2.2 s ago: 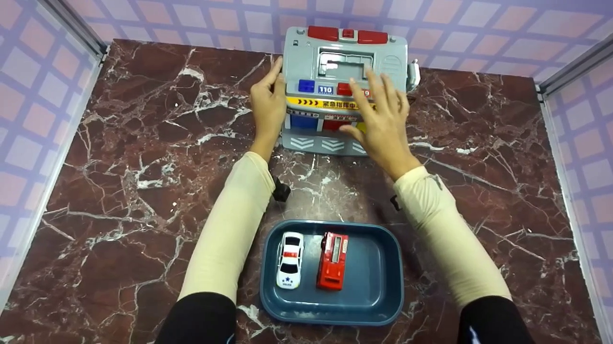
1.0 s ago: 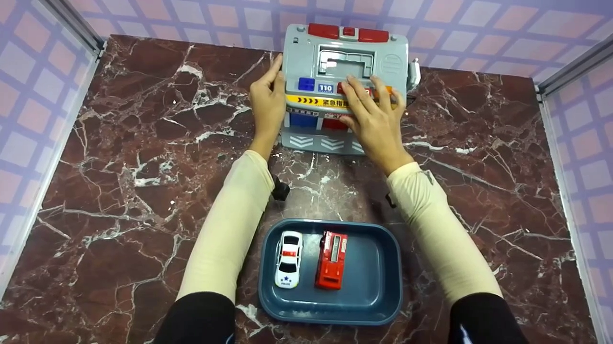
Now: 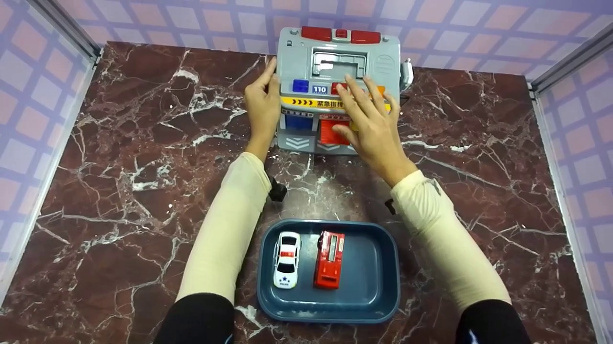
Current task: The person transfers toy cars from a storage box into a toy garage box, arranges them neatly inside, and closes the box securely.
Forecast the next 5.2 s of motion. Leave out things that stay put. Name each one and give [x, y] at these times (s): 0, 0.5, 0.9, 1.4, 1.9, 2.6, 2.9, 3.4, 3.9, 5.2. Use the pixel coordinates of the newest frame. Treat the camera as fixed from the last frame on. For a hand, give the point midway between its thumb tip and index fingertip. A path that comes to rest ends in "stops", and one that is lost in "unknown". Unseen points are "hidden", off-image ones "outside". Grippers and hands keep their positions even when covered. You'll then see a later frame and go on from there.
red toy fire truck: [329, 260] [329, 260] [329, 260] [329, 260] [329, 260] [328, 262] [328, 262] [329, 265] [341, 240] [350, 179]
right hand: [333, 105] [330, 156] [335, 208] [339, 248] [332, 255] [325, 262] [324, 261] [325, 263] [344, 236] [355, 184]

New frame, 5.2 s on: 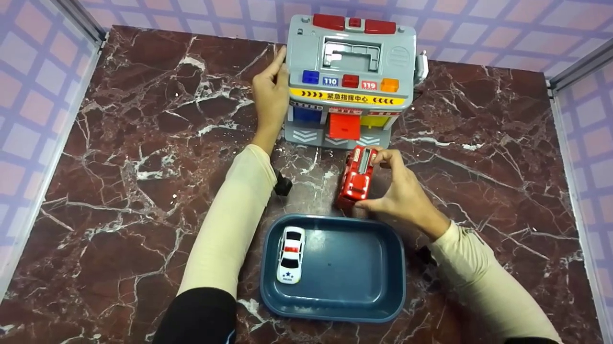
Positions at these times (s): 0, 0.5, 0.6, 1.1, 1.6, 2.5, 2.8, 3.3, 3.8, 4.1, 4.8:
red toy fire truck: [358, 175] [353, 168] [353, 167] [346, 158] [341, 155] [339, 153] [340, 153] [340, 151] [338, 150] [337, 149] [338, 143]
right hand: [363, 181] [358, 175] [357, 174] [350, 166] [343, 158] [340, 150] [345, 157] [344, 159] [343, 157] [343, 151] [346, 141]

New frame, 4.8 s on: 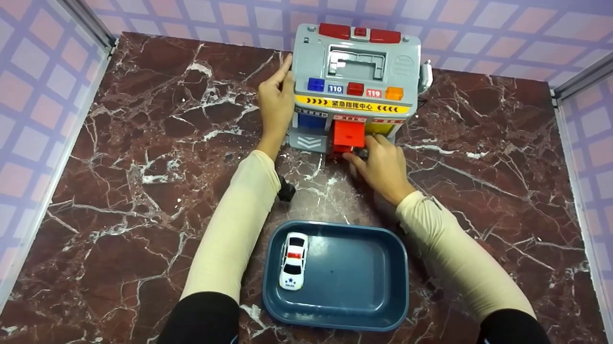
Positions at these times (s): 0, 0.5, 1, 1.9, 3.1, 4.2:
right hand: [350, 147] [351, 144] [350, 141] [355, 137] [360, 134] [364, 134]

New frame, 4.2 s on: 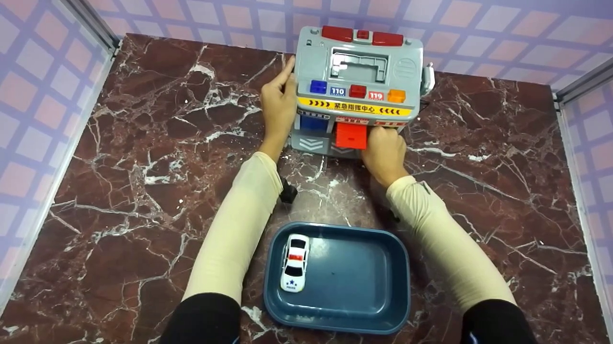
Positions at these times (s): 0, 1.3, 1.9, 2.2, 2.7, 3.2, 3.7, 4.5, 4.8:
right hand: [366, 136] [371, 142] [347, 103] [345, 108] [344, 109] [348, 107] [349, 105] stops

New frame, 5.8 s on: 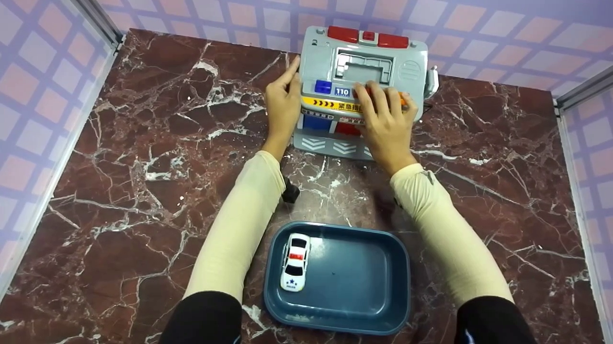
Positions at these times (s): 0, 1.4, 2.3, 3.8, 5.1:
right hand: [355, 99] [340, 100] [323, 96] [324, 118] [289, 259]

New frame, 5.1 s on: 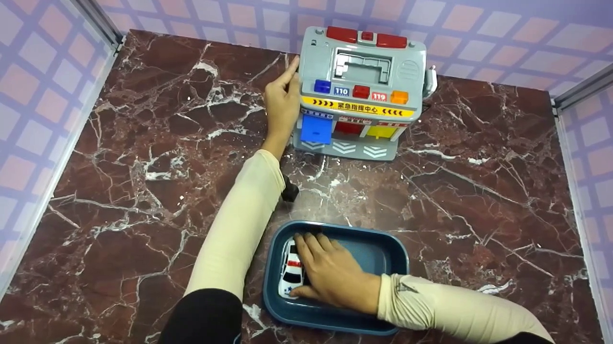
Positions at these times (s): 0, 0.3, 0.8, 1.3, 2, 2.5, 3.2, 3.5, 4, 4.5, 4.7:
white toy police car: [291, 269] [292, 264] [294, 265] [296, 269] [307, 253] [313, 231] [316, 208] [317, 208] [318, 197] [321, 186] [319, 183]
right hand: [289, 258] [291, 256] [290, 254] [303, 271] [313, 256] [316, 234] [320, 213] [319, 212] [321, 201] [322, 189] [322, 185]

